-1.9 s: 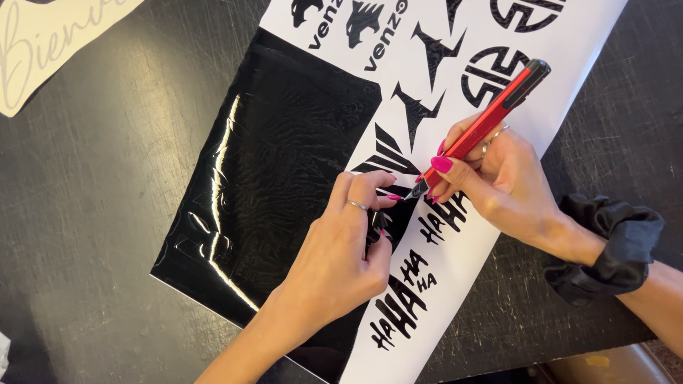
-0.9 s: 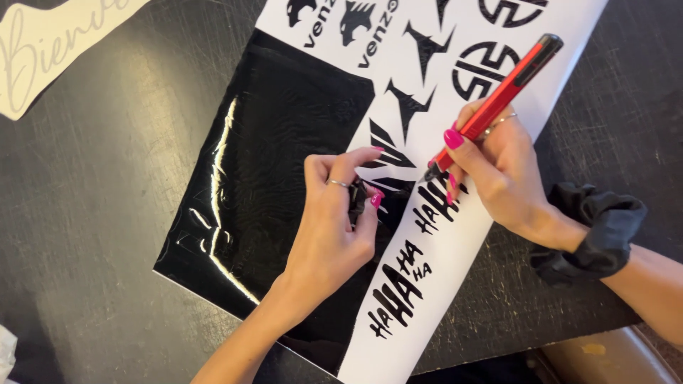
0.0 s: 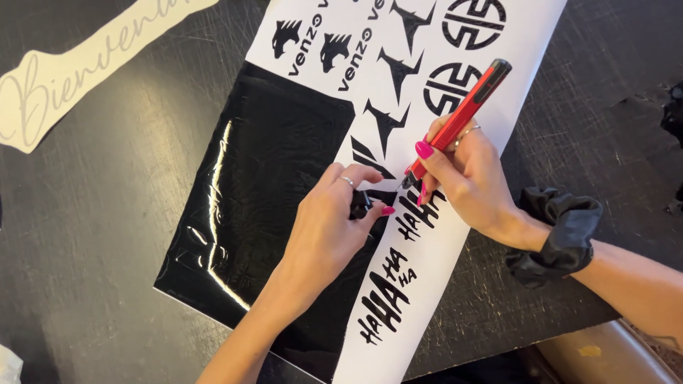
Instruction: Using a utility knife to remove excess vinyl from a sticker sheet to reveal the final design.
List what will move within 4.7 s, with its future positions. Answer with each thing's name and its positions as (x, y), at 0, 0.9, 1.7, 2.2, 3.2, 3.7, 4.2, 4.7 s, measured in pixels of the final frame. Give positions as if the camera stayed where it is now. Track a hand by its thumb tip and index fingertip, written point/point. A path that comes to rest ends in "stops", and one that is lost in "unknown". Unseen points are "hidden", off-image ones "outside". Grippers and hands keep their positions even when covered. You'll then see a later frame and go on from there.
red utility knife: (457, 122) (436, 148) (436, 150) (432, 149) (427, 152) (422, 171) (406, 187) (402, 190)
crumpled black vinyl scrap: (360, 204) (356, 248) (342, 245) (342, 244) (353, 254) (341, 282) (343, 295) (347, 306)
left hand: (383, 207)/(380, 184) (367, 232)/(370, 233) (365, 230)/(365, 232) (363, 229)/(365, 229) (357, 270)/(361, 269) (351, 298)/(352, 302) (346, 322)/(345, 323) (356, 334)/(355, 345)
right hand: (419, 149)/(430, 147) (400, 180)/(406, 170) (396, 182)/(404, 169) (391, 179)/(402, 171) (389, 183)/(402, 171) (388, 209)/(393, 194) (372, 224)/(380, 208) (368, 224)/(376, 210)

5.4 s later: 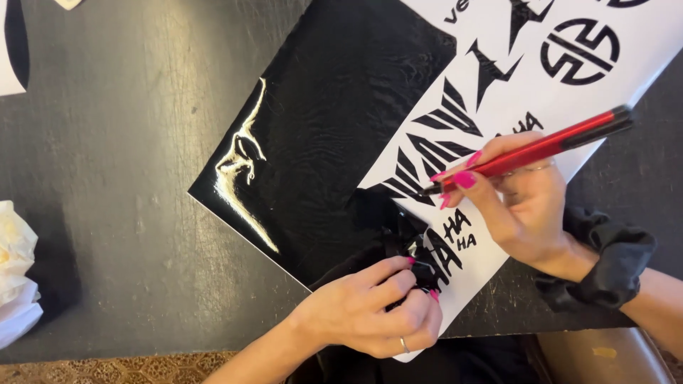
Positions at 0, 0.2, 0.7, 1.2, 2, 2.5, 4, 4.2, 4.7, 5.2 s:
red utility knife: (525, 155) (495, 145) (563, 130) (445, 318) (351, 297) hidden (324, 293) outside outside outside
black and white vinyl sticker sheet: (444, 66) (444, 66) (444, 66) (439, 77) (444, 103) (454, 88) stops
crumpled black vinyl scrap: (411, 256) (406, 257) (393, 164) hidden hidden hidden (407, 112) (132, 8) outside outside
left hand: (433, 309)/(429, 312) (411, 298)/(412, 294) (426, 171)/(430, 171) (443, 181)/(453, 189) (473, 204)/(467, 206) (423, 233)/(451, 256) (384, 253)/(398, 224) (337, 198)/(350, 132) outside outside
right hand: (461, 174)/(472, 162) (444, 173)/(451, 160) (504, 148)/(497, 141) (439, 289)/(441, 253) (383, 323)/(387, 240) (382, 317)/(364, 333) (337, 302)/(347, 293) outside/(372, 311) outside outside

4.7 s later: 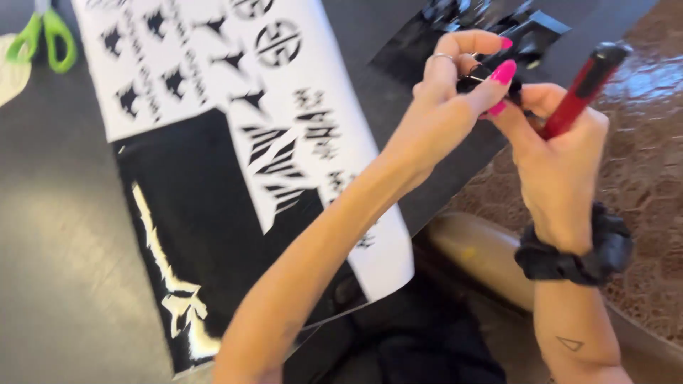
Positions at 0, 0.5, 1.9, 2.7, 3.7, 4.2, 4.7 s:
red utility knife: (571, 105) (536, 41) (211, 188) (194, 180) (184, 153) (189, 153) (192, 153)
black and white vinyl sticker sheet: (235, 133) (235, 133) (236, 176) (197, 141) stops
crumpled black vinyl scrap: (489, 77) (488, 38) hidden hidden hidden hidden hidden
peeled black vinyl strip: hidden hidden hidden (262, 225) (260, 213) (264, 206) (268, 196)
left hand: (498, 70)/(490, 47) (477, 61)/(475, 50) (294, 289)/(216, 224) (272, 229)/(248, 234) (246, 229)/(241, 237) (255, 229)/(256, 232) (266, 213)/(265, 210)
right hand: (489, 95)/(503, 93) (516, 57)/(532, 58) (208, 208)/(210, 193) (192, 199)/(196, 189) (194, 182)/(193, 174) (197, 181)/(198, 174) (201, 178)/(199, 172)

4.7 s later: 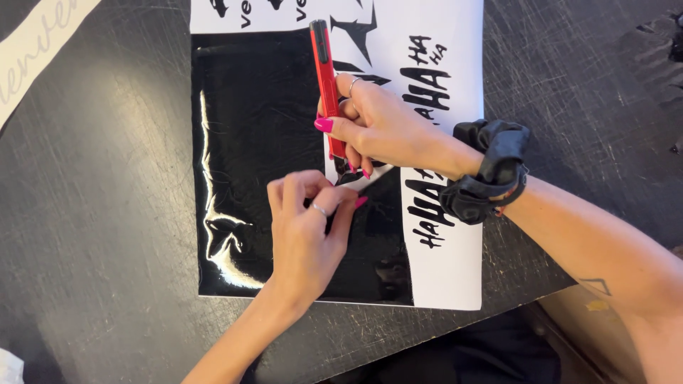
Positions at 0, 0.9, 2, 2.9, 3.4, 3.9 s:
red utility knife: (329, 96) (418, 290) (368, 266) (365, 275) (371, 284) (366, 293)
peeled black vinyl strip: (363, 183) (349, 189) (348, 192) (349, 194) (354, 196) (362, 198)
left hand: (350, 197)/(350, 195) (317, 195)/(343, 187) (329, 197)/(336, 189) (320, 216)/(331, 190) (316, 207)/(331, 203) (324, 213)/(331, 212)
right hand: (320, 125)/(322, 116) (402, 263)/(377, 240) (391, 248)/(343, 213) (383, 247)/(341, 223) (393, 266)/(341, 232) (383, 259)/(339, 239)

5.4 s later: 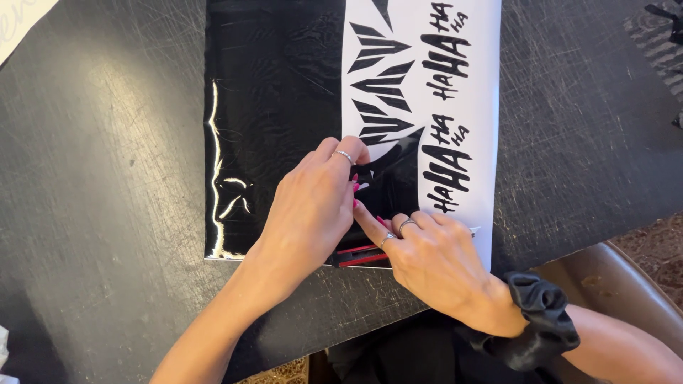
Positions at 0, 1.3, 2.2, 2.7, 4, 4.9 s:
red utility knife: (384, 253) (396, 228) (401, 229) (424, 240) (517, 189) (487, 172)
peeled black vinyl strip: (379, 165) (402, 166) (411, 173) (403, 171) (417, 166) (405, 171)
left hand: (341, 185)/(360, 167) (360, 189)/(372, 177) (379, 191)/(381, 188) (374, 187)/(376, 169) (387, 184)/(398, 169) (393, 174)/(405, 161)
right hand: (397, 230)/(356, 207) (416, 220)/(382, 180) (421, 225)/(394, 186) (445, 229)/(408, 186) (484, 189)/(467, 143) (459, 175)/(442, 171)

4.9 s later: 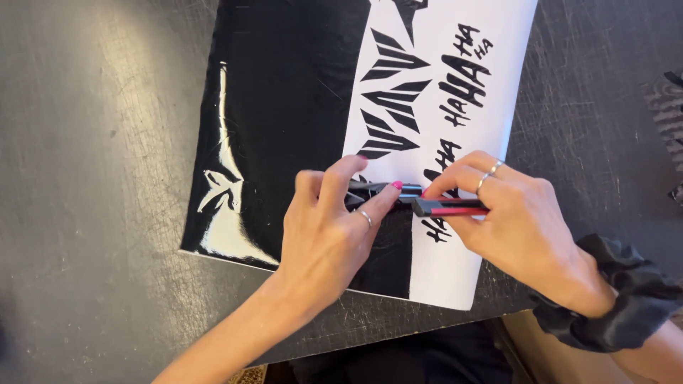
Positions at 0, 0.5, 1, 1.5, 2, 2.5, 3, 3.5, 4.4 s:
red utility knife: (475, 208) (583, 119) (428, 89) (430, 91) (430, 93) (428, 92) (429, 94) (430, 92) (424, 104)
peeled black vinyl strip: (393, 192) (400, 203) (402, 189) (404, 190) (408, 203) (406, 202) (409, 208) (406, 202) (406, 203)
left hand: (380, 193)/(394, 182) (365, 206)/(396, 199) (385, 201)/(390, 199) (391, 199)/(392, 198) (399, 214)/(391, 214) (387, 213)/(393, 215) (385, 218)/(393, 220) (390, 213)/(391, 216) (388, 213)/(393, 215)
right hand: (447, 205)/(430, 199) (520, 116)/(472, 133) (410, 116)/(409, 110) (411, 122)/(418, 119) (410, 122)/(417, 122) (410, 122)/(418, 122) (410, 122)/(418, 120) (410, 120)/(417, 117) (407, 134)/(412, 132)

